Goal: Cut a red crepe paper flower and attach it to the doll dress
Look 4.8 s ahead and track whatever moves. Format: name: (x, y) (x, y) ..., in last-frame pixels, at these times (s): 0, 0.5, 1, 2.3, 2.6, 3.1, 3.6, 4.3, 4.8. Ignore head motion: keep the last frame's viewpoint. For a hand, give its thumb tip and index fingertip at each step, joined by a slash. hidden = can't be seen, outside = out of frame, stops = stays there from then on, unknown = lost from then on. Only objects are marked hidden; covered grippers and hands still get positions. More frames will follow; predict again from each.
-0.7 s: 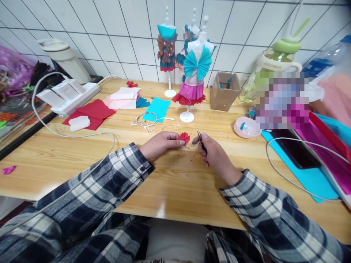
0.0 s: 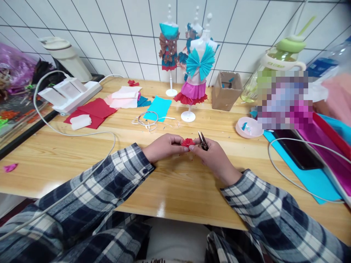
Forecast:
red crepe paper flower: (188, 142) (189, 144) (185, 135) (185, 136) (184, 136) (185, 140) (186, 140) (185, 134) (185, 134)
small black thread snips: (203, 142) (203, 142) (192, 148) (189, 146) (190, 147) (190, 150) (190, 150) (191, 147) (191, 145)
left hand: (190, 150)/(190, 150) (190, 147)/(189, 149) (186, 137)/(186, 139) (186, 138)/(184, 140) (185, 138)/(184, 140) (186, 142)/(186, 144) (186, 142)/(186, 143) (186, 136)/(185, 138) (186, 137)/(185, 139)
right hand: (190, 146)/(191, 146) (193, 144)/(194, 146) (193, 143)/(190, 154) (189, 144)/(193, 156) (192, 144)/(193, 158) (190, 146)/(193, 160) (189, 146)/(194, 160) (192, 142)/(191, 155) (192, 142)/(192, 155)

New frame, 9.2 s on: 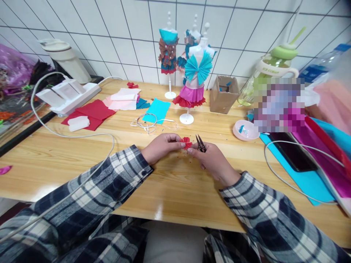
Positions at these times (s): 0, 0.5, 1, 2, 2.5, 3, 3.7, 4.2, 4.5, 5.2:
small black thread snips: (201, 145) (202, 143) (202, 143) (190, 145) (189, 148) (189, 150) (190, 149) (189, 150) (191, 151) (190, 154)
left hand: (187, 144)/(184, 145) (188, 148)/(186, 149) (190, 151)/(189, 152) (184, 141)/(185, 141) (184, 141)/(186, 142) (185, 143)/(186, 144) (184, 142)/(185, 143) (184, 143)/(185, 143) (183, 143)/(184, 145) (184, 150)/(187, 151)
right hand: (187, 150)/(189, 152) (191, 147)/(192, 149) (191, 147)/(191, 149) (193, 144)/(193, 153) (192, 145)/(189, 158) (191, 145)/(191, 158) (191, 145)/(191, 157) (188, 147)/(193, 158) (191, 147)/(194, 159) (188, 150)/(195, 163)

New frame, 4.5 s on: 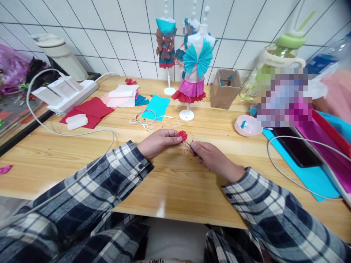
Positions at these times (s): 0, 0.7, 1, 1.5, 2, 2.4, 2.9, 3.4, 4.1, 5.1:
red crepe paper flower: (182, 136) (184, 141) (184, 142) (182, 137) (184, 138) (184, 138) (183, 137) (183, 136) (184, 137) (186, 142)
small black thread snips: (191, 148) (190, 151) (190, 151) (194, 141) (201, 140) (201, 141) (200, 137) (200, 141) (202, 139) (204, 139)
left hand: (183, 140)/(184, 141) (184, 147)/(187, 147) (184, 147)/(186, 147) (184, 141)/(184, 142) (188, 144)/(185, 145) (189, 145)/(185, 144) (187, 142)/(185, 143) (187, 142)/(185, 142) (187, 143)/(185, 143) (190, 149)/(190, 149)
right hand: (191, 143)/(194, 156) (188, 146)/(195, 160) (187, 147)/(197, 159) (191, 141)/(195, 153) (189, 145)/(189, 147) (189, 144)/(187, 145) (192, 139)/(190, 147) (189, 147)/(189, 148) (191, 142)/(189, 145) (192, 142)/(193, 144)

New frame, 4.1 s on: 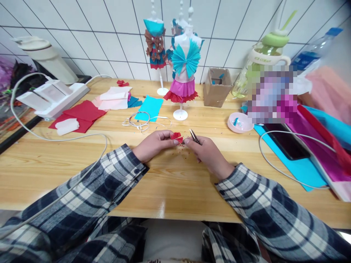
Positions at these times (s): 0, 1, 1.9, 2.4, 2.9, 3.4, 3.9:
small black thread snips: (195, 138) (197, 138) (182, 146) (182, 146) (183, 145) (183, 148) (184, 150)
left hand: (181, 143)/(179, 143) (183, 148)/(184, 149) (179, 138)/(180, 141) (179, 137)/(179, 141) (178, 137)/(178, 141) (179, 142)/(181, 144) (178, 144)/(179, 146)
right hand: (184, 142)/(183, 145) (185, 142)/(186, 144) (184, 141)/(183, 156) (182, 142)/(185, 156) (184, 141)/(185, 156) (182, 143)/(186, 160) (180, 146)/(187, 161)

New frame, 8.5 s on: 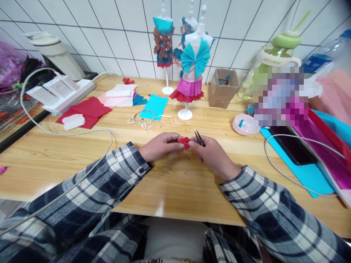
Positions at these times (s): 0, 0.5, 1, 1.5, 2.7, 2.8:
red crepe paper flower: (185, 142) (183, 145) (183, 144) (184, 146) (181, 134) (181, 135)
small black thread snips: (199, 139) (198, 140) (198, 142) (198, 142) (188, 148) (187, 147)
left hand: (187, 148)/(187, 148) (186, 151)/(186, 151) (186, 150)/(186, 150) (187, 151)/(187, 151) (182, 137)/(183, 138) (182, 137)/(183, 138)
right hand: (188, 143)/(188, 146) (189, 144)/(189, 147) (187, 148)/(186, 148) (189, 145)/(190, 149) (189, 141)/(187, 154) (188, 142)/(187, 154)

